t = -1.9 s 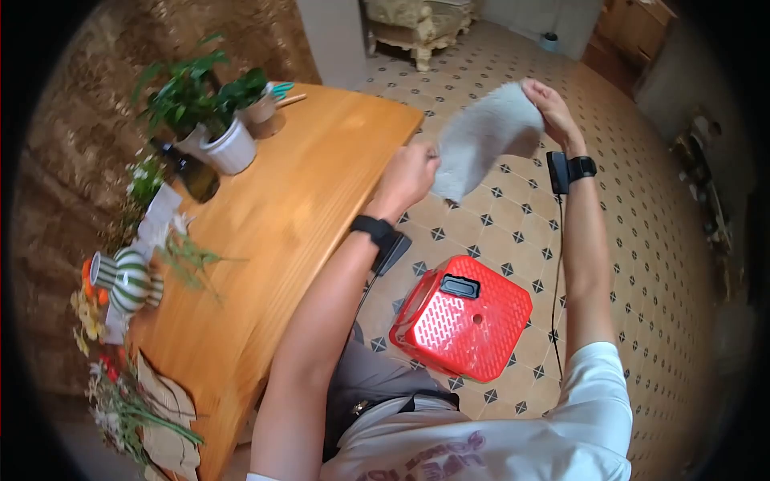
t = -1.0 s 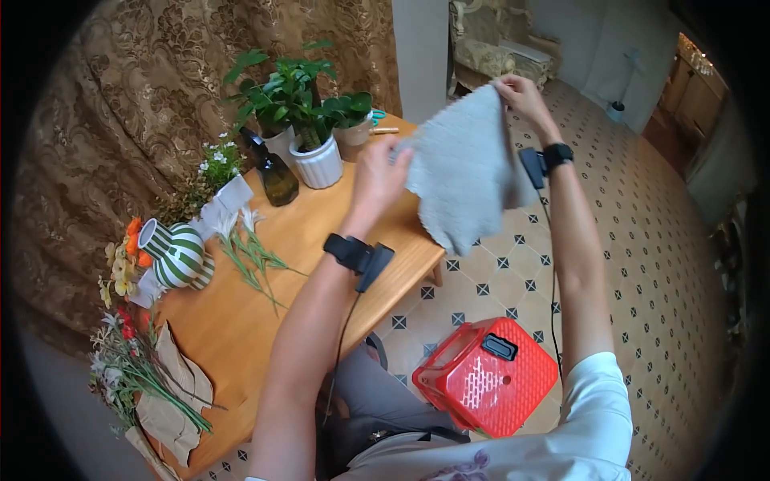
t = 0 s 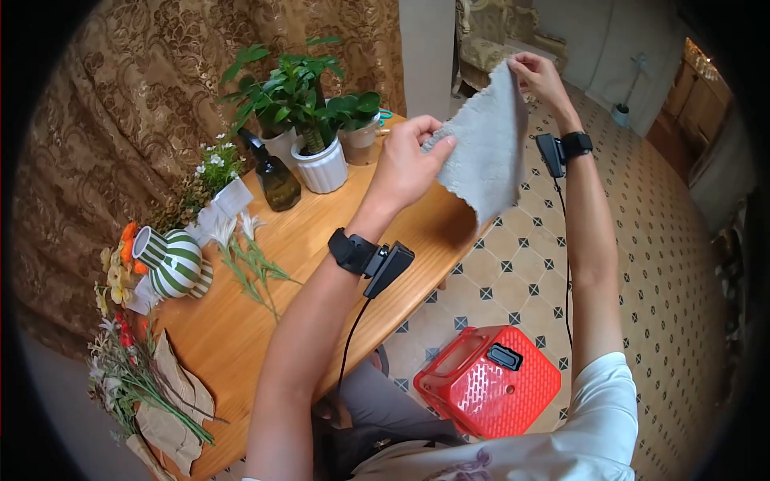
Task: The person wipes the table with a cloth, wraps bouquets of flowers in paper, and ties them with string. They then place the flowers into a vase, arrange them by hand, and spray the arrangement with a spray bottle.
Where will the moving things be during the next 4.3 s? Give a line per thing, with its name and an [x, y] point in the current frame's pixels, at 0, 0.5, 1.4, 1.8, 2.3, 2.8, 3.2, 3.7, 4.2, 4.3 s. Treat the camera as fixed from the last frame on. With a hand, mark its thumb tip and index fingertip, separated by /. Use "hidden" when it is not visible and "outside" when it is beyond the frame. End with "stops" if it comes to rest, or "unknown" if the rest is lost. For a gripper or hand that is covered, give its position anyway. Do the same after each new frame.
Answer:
gray cloth: [484, 150] [428, 197] stops
left hand: [453, 142]/[445, 140] [374, 206]/[357, 184] [261, 451]/[269, 445] [259, 460]/[262, 455] [214, 461]/[220, 456] [103, 417]/[104, 414] [149, 425]/[152, 424] [155, 414]/[157, 420] [182, 409]/[169, 413] [183, 409]/[169, 414]
right hand: [509, 61]/[507, 64] [440, 110]/[444, 106] [507, 361]/[517, 341] [497, 374]/[509, 355] [456, 355]/[458, 346] [269, 95]/[287, 93] [166, 283]/[161, 275] [187, 251]/[187, 247] [255, 277]/[262, 251] [261, 269]/[266, 247]

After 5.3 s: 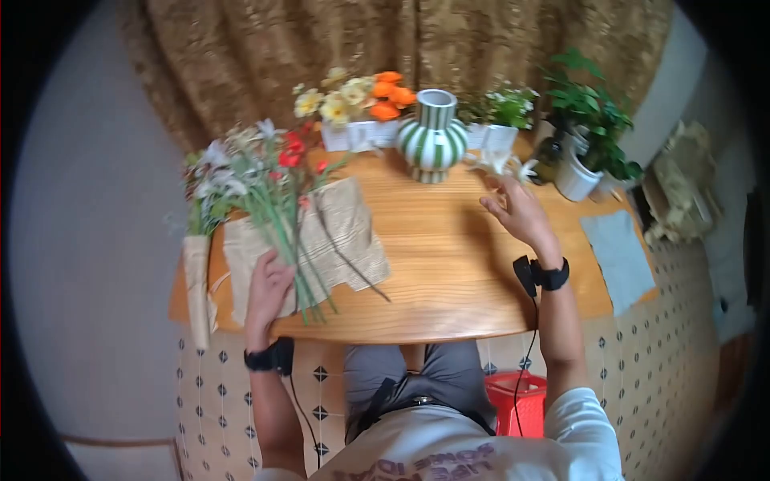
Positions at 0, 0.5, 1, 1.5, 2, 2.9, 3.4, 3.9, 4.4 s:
bunch of short white lilies: [503, 176] [522, 202] stops
long white lily stem: [267, 219] [267, 219] [267, 219] [267, 219] [267, 219] [257, 220] [185, 175] [267, 127] [345, 2]
red flowering branches: [300, 192] [300, 192] [300, 192] [293, 163] [297, 192] [296, 184] [294, 183] [315, 181] [315, 181]
left hand: [292, 267]/[281, 252] [269, 278]/[261, 263] [284, 266]/[272, 253] [292, 254]/[286, 241] [303, 256]/[292, 247] [267, 247]/[267, 226] [216, 231]/[215, 209] [293, 138]/[295, 135] [385, 24]/[385, 20]
right hand: [483, 202]/[492, 180] [537, 240]/[545, 234] [370, 247]/[374, 236] [299, 208]/[308, 207] [301, 225]/[319, 222] [298, 238]/[308, 230] [303, 235]/[311, 231] [418, 123]/[453, 98] [432, 138]/[461, 109]

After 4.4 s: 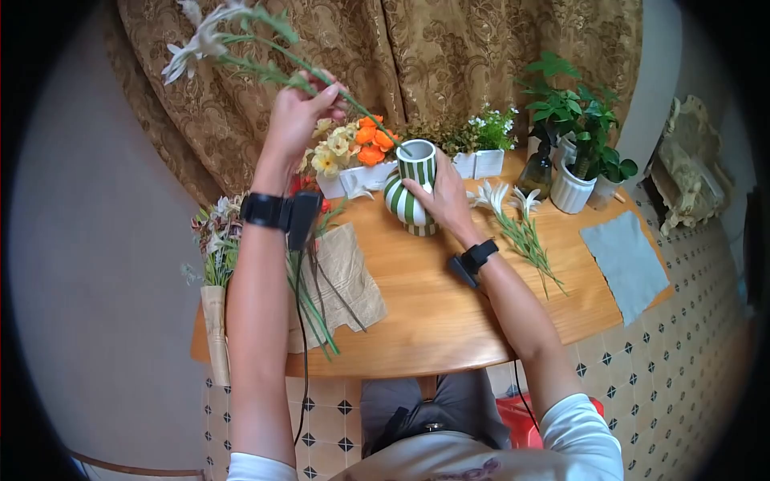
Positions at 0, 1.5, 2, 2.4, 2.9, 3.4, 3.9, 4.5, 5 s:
long white lily stem: [301, 66] [396, 91] [385, 96] stops
long white lily stem: [308, 301] [308, 301] [308, 301] [285, 272] [279, 270] [267, 255] [268, 278] [242, 283] [218, 282]
red flowering branches: [315, 240] [315, 240] [315, 240] [315, 240] [315, 240] [315, 240] [315, 240] [280, 233] [188, 194]
green stem with cream buds: hidden hidden hidden [281, 263] [281, 263] [281, 263] [281, 263] [293, 245] [182, 180]
left hand: [333, 85]/[334, 80] [411, 126]/[405, 126] [337, 191]/[334, 187] [290, 277]/[289, 287] [291, 273]/[284, 282] [266, 258]/[269, 263] [289, 282]/[289, 288] [287, 285]/[288, 283] [272, 281]/[271, 276]
right hand: [407, 181]/[433, 146] [407, 180]/[435, 149] [407, 180]/[433, 150] [408, 178]/[434, 149] [407, 179]/[433, 150] [408, 179]/[434, 150] [397, 186]/[398, 171] [307, 257]/[308, 234] [266, 192]/[262, 158]

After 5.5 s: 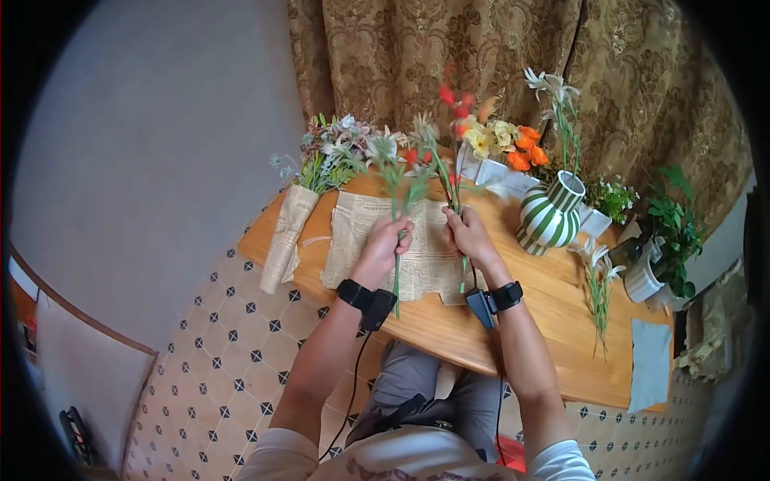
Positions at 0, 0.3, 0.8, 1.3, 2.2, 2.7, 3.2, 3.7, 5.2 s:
sheet of printed wrapping paper: [411, 247] [411, 247] [411, 247] [411, 247] [411, 247] [397, 227] [415, 221] stops
long white lily stem: [395, 192] [357, 142] [243, 132] [238, 146] [223, 205] [209, 208] [230, 196] [294, 172] [571, 56]
long white lily stem: [409, 198] [368, 132] [261, 102] [247, 107] [232, 179] [224, 184] [245, 166] [322, 155] [649, 118]
red flowering branches: [455, 168] [455, 162] [471, 131] [406, 189] [405, 213] [410, 201] [405, 201] [409, 198] [430, 178]
green stem with cream buds: [448, 186] [462, 168] [476, 137] [405, 206] [401, 224] [405, 208] [398, 211] [421, 198] [421, 198]
left hand: [407, 219]/[411, 220] [377, 174]/[379, 157] [268, 143]/[273, 121] [250, 153]/[256, 133] [238, 200]/[243, 182] [233, 210]/[239, 192] [254, 201]/[260, 184] [322, 193]/[330, 178] [594, 91]/[590, 93]
right hand: [445, 210]/[445, 218] [463, 193]/[458, 201] [481, 170]/[471, 173] [391, 228]/[390, 240] [389, 255]/[404, 257] [405, 229]/[419, 231] [393, 234]/[406, 238] [414, 208]/[422, 210] [635, 123]/[632, 127]

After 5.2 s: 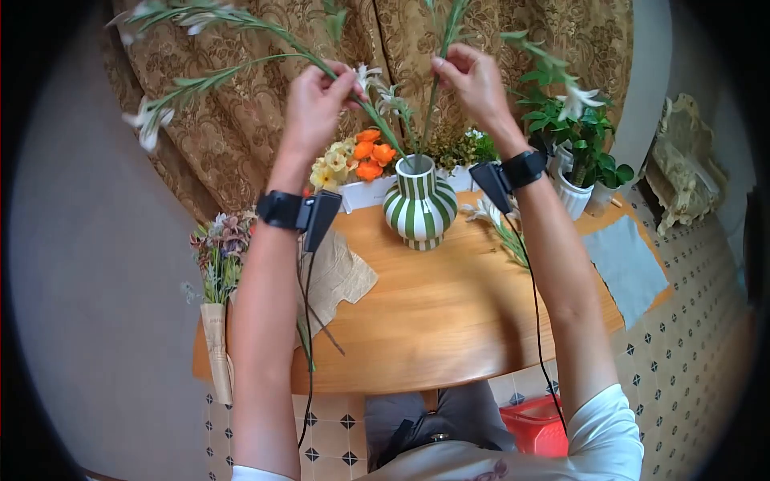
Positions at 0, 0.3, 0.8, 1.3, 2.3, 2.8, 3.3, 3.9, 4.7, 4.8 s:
long white lily stem: [307, 58] [357, 88] [363, 107] [369, 98] [389, 99] [385, 116] [396, 101] stops
long white lily stem: [446, 42] [424, 82] [423, 94] [432, 83] [445, 95] [423, 103] [425, 95] stops
red flowering branches: [301, 283] [301, 283] [301, 283] [301, 283] [301, 283] [301, 283] [301, 283] [270, 272] [262, 281] [262, 279]
green stem with cream buds: [307, 337] [307, 337] [307, 337] [307, 337] [307, 337] [307, 337] [307, 337] [245, 294] [206, 278] [192, 279]
left hand: [351, 71]/[353, 74] [401, 140]/[398, 143] [397, 151]/[387, 145] [402, 142]/[401, 141] [399, 138]/[404, 142] [411, 151]/[403, 161] [279, 292]/[270, 289] [279, 303]/[271, 301] [219, 279]/[219, 258] [201, 285]/[200, 262]
right hand: [433, 60]/[436, 67] [419, 144]/[429, 147] [410, 151]/[415, 142] [417, 132]/[429, 127] [423, 147]/[431, 154] [423, 147]/[422, 158] [438, 257]/[432, 252] [308, 302]/[314, 300] [281, 318]/[296, 308] [285, 313]/[297, 307]

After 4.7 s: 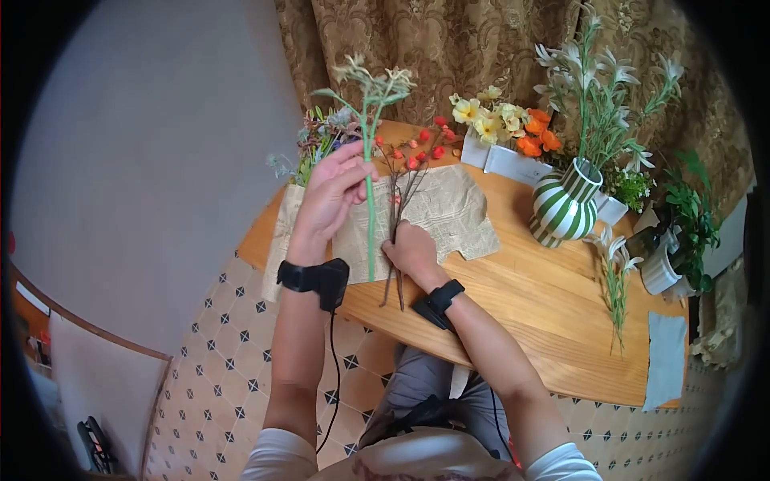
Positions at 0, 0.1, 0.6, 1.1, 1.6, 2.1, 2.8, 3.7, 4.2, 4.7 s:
long white lily stem: [587, 106] [587, 106] [587, 106] [587, 106] [587, 106] [582, 106] [572, 94] [587, 105] [595, 114] [596, 121]
long white lily stem: [620, 118] [620, 118] [620, 118] [620, 118] [620, 118] [629, 129] [597, 110] [610, 115] [613, 124] [612, 126]
red flowering branches: [403, 192] [403, 191] [455, 90] [507, 115] [606, 182] [724, 233] [673, 123] [632, 121] [636, 127] [636, 127]
green stem with cream buds: [367, 156] [350, 148] [361, 179] [403, 190] [403, 190] [403, 190] [403, 190] [403, 190] [403, 190] [397, 203]
left hand: [370, 165]/[375, 144] [349, 161]/[352, 136] [365, 198]/[361, 179] [494, 246]/[500, 223] [516, 296]/[521, 294] [609, 170]/[587, 140] [593, 134]/[594, 150] [592, 144]/[594, 151] [597, 157]/[589, 160] [400, 213]/[384, 210]
right hand: [386, 239]/[403, 236] [392, 235]/[404, 235] [453, 125]/[460, 145] [490, 198]/[503, 201] [572, 266]/[566, 259] [684, 256]/[682, 254] [661, 130]/[658, 137] [609, 156]/[606, 165] [603, 180]/[600, 180] [577, 252]/[572, 249]

